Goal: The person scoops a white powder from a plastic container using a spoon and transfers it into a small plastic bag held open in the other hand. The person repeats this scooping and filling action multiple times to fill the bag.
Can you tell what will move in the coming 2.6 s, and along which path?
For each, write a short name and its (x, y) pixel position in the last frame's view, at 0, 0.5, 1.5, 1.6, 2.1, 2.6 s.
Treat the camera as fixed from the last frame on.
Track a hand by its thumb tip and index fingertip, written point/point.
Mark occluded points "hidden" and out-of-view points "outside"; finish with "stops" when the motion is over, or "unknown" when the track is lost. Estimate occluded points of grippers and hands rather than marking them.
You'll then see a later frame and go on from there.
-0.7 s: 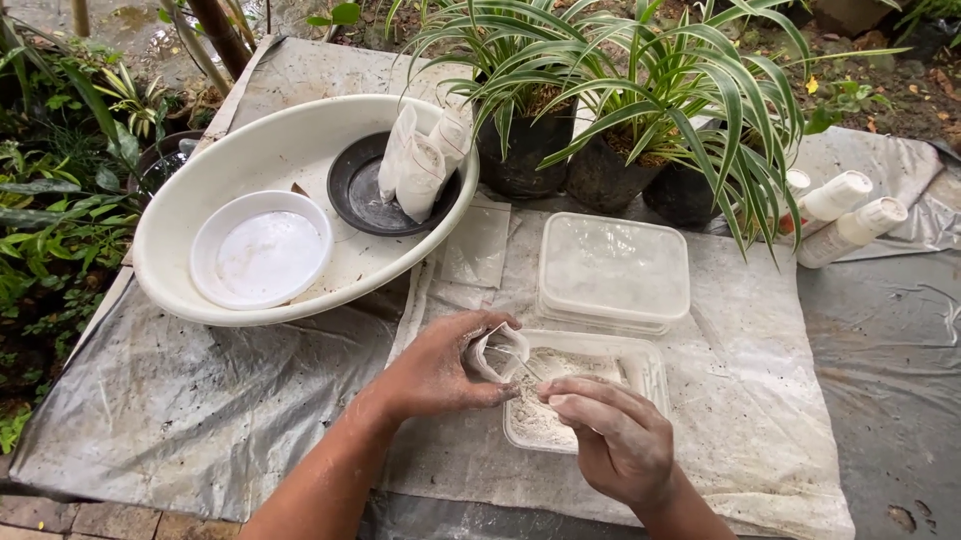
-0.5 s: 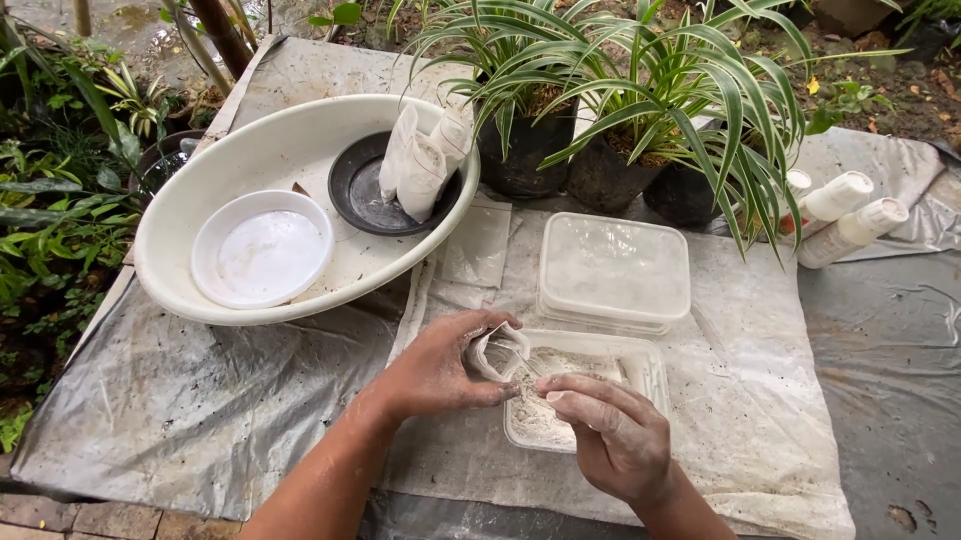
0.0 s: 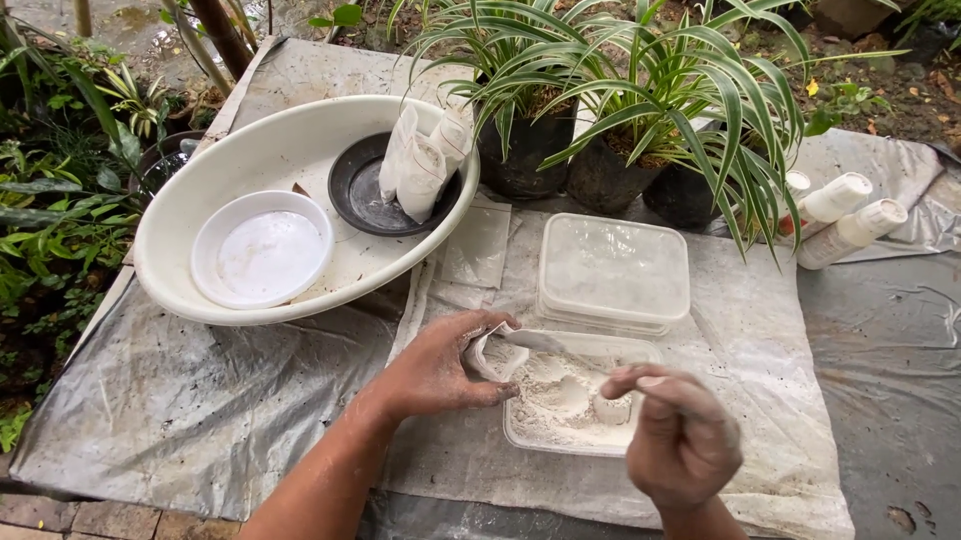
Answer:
metal spoon: (586, 364) (578, 359) (582, 357) (584, 356) (610, 350) (616, 346)
right hand: (653, 399)/(645, 389) (607, 352)/(596, 344) (609, 347)/(598, 339) (610, 347)/(596, 341) (648, 338)/(637, 332) (677, 346)/(669, 335)

